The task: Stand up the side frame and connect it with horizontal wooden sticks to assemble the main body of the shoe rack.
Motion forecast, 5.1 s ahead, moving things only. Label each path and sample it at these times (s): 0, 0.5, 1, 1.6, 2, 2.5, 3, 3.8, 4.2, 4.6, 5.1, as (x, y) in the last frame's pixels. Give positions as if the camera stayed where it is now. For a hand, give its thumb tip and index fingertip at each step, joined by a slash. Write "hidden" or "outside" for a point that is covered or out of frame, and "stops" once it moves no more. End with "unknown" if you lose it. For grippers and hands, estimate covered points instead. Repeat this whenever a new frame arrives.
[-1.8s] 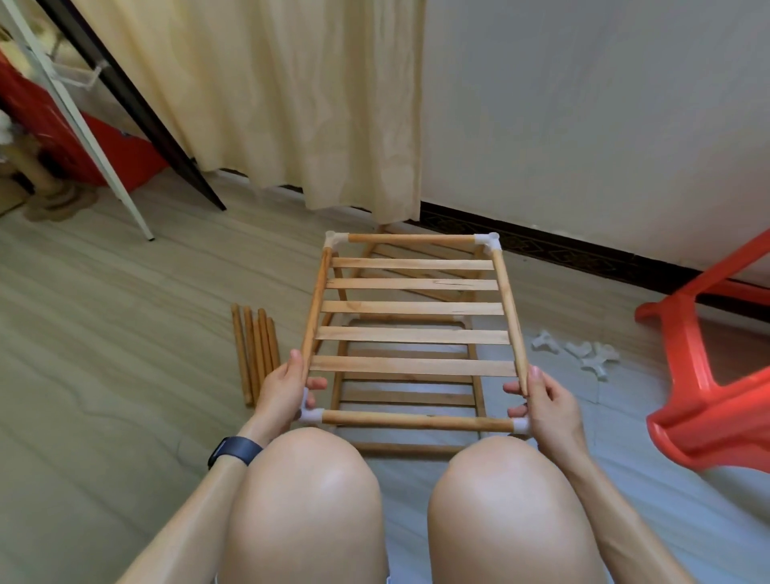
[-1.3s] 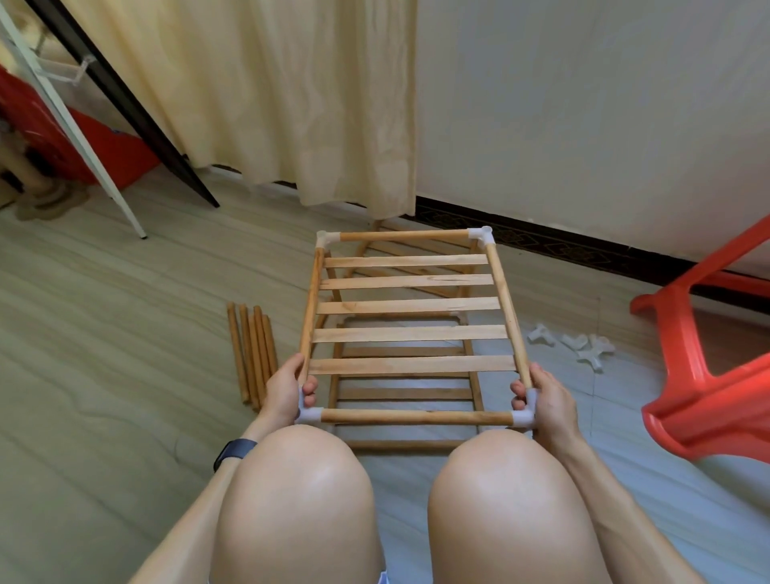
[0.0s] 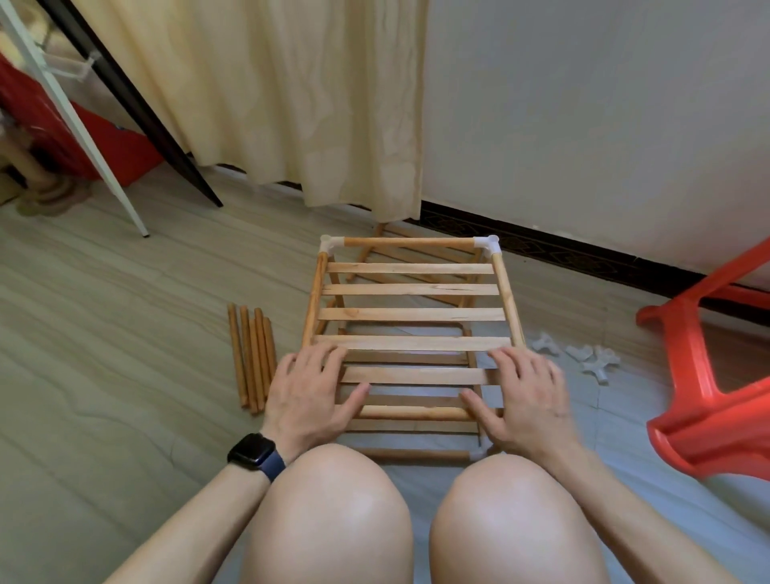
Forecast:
slatted wooden shoe rack frame: (413, 331) (412, 329) (413, 333) (426, 341) (427, 339) (427, 341) (427, 343) (427, 344) (420, 340) stops
left hand: (364, 377)/(344, 353) (359, 374)/(338, 377) (361, 376)/(347, 378) (382, 281)/(369, 250) (402, 283)/(376, 243) (403, 281)/(375, 247) (404, 282)/(382, 244) (407, 286)/(391, 240) (372, 243)/(366, 217) (280, 363)/(261, 364) (310, 375)/(307, 378)
right hand: (468, 382)/(492, 357) (490, 409)/(486, 381) (481, 414)/(477, 376) (470, 287)/(494, 252) (445, 286)/(470, 243) (446, 290)/(471, 252) (455, 289)/(469, 260) (443, 295)/(460, 240) (387, 268)/(395, 239) (366, 267)/(383, 232) (367, 274)/(384, 241)

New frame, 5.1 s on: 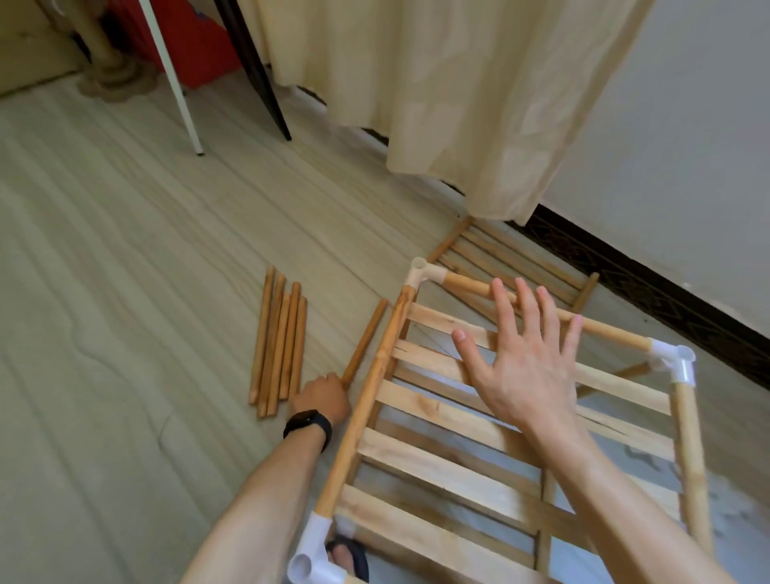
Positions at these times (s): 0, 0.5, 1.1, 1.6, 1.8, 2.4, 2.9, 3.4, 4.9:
round wooden stick: (365, 343) (363, 267) outside outside outside outside outside outside (745, 327)
left hand: (338, 392)/(334, 392) (308, 336)/(310, 325) (582, 421)/(578, 349) (600, 414)/(581, 339) (591, 413)/(576, 339) (595, 417)/(578, 341) (592, 422)/(576, 348) (583, 425)/(568, 351) (301, 405)/(304, 399)
right hand: (464, 325)/(499, 277) (458, 333)/(497, 283) outside outside outside outside outside outside (412, 341)/(432, 295)

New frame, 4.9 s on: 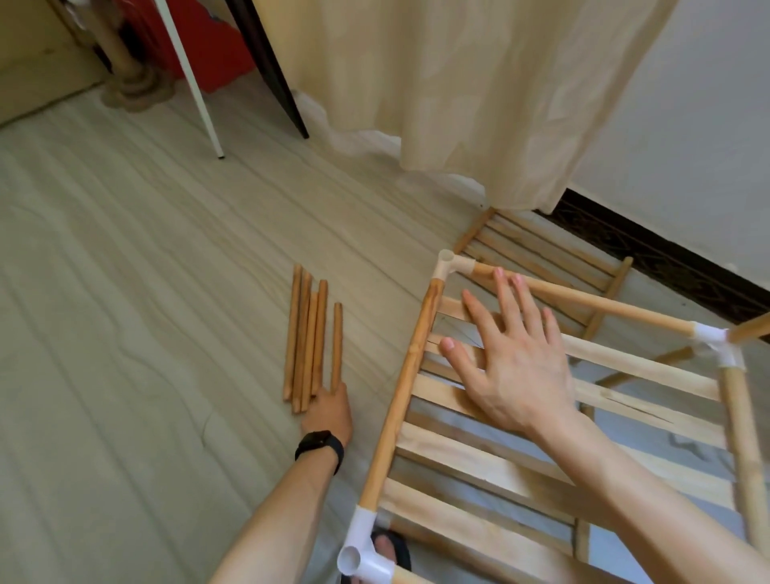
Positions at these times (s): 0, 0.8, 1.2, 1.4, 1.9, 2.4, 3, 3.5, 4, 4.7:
round wooden stick: (337, 353) (547, 269) (627, 232) (593, 200) (515, 188) (473, 169) (475, 163) (473, 169) (467, 172) (467, 172)
left hand: (335, 401)/(337, 395) (435, 326)/(461, 291) (494, 375)/(471, 308) (497, 372)/(474, 305) (490, 373)/(467, 308) (492, 383)/(466, 315) (501, 389)/(488, 327) (500, 391)/(486, 328) (453, 340)/(437, 291) (330, 387)/(327, 380)
right hand: (450, 336)/(466, 289) (637, 165)/(618, 201) (767, 84)/outside (656, 76)/(680, 148) (518, 92)/(520, 141) (436, 94)/(467, 119) (445, 102)/(470, 125) (442, 109)/(461, 135) (495, 344)/(511, 296) (496, 335)/(511, 291)

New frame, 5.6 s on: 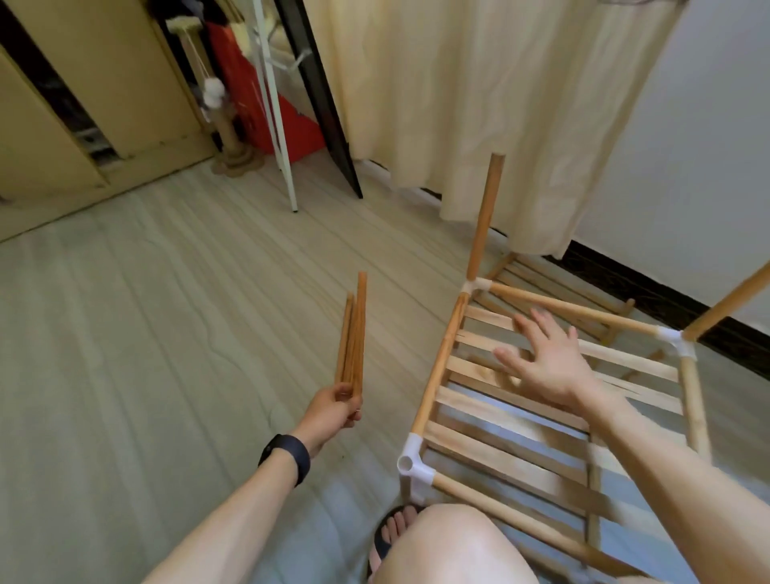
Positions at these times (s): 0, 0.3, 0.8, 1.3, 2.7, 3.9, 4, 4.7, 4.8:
round wooden stick: (359, 343) (470, 295) outside outside outside outside outside outside outside
left hand: (357, 400)/(357, 395) (412, 361)/(419, 347) (726, 482)/(728, 427) (732, 502)/(737, 446) (726, 506)/(730, 446) (705, 515)/(720, 449) (710, 507)/(718, 460) (573, 399)/(557, 376) (541, 373)/(526, 360)
right hand: (494, 346)/(516, 317) (593, 289)/(566, 285) outside outside outside outside outside outside/(726, 411) (670, 384)/(645, 366)

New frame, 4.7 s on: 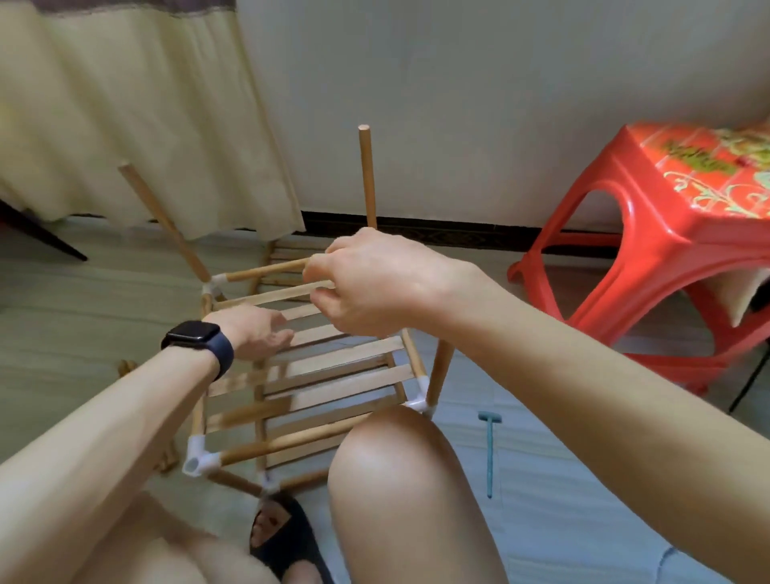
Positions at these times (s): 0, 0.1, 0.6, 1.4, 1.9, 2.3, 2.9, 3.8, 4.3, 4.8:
round wooden stick: (152, 416) (152, 416) (152, 416) (158, 426) (192, 433) (122, 340) (96, 402) outside outside outside
left hand: (295, 329)/(288, 319) (261, 325)/(257, 322) (144, 446)/(141, 441) (173, 469)/(179, 468) (193, 476)/(193, 482) (121, 423)/(120, 402) (207, 466)/(168, 415) (216, 459)/(196, 433) (234, 452)/(203, 457) (216, 466)/(202, 460)
right hand: (311, 285)/(306, 280) (275, 282)/(275, 279) (221, 349)/(218, 316) (218, 350)/(217, 317) (217, 351)/(218, 318) (76, 288)/(129, 306) (51, 335)/(105, 359) outside/(3, 462) outside/(23, 494) outside/(6, 465)

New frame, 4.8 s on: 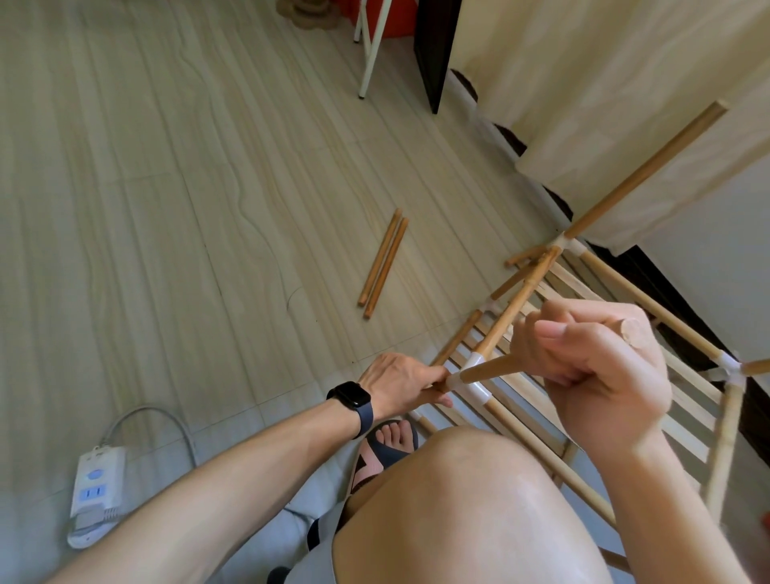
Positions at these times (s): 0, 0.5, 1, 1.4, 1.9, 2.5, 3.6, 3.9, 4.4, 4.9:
round wooden stick: (539, 355) (525, 342) (520, 337) (556, 351) (574, 358) (550, 348) (548, 345) (553, 357) (535, 344) (525, 274)
left hand: (454, 397)/(438, 373) (448, 399)/(432, 384) (521, 273)/(535, 299) (652, 309)/(618, 365) (683, 285)/(606, 368) (645, 280)/(577, 366) (615, 271)/(607, 362) (638, 291)/(603, 361) (648, 301)/(629, 339) outside
right hand: (541, 329)/(600, 365) (520, 316)/(574, 344) (577, 320)/(548, 319) (535, 358)/(567, 334) (540, 363)/(568, 340) (533, 362)/(560, 339) (541, 359)/(564, 336) (539, 361)/(564, 338) (607, 401)/(621, 353) outside

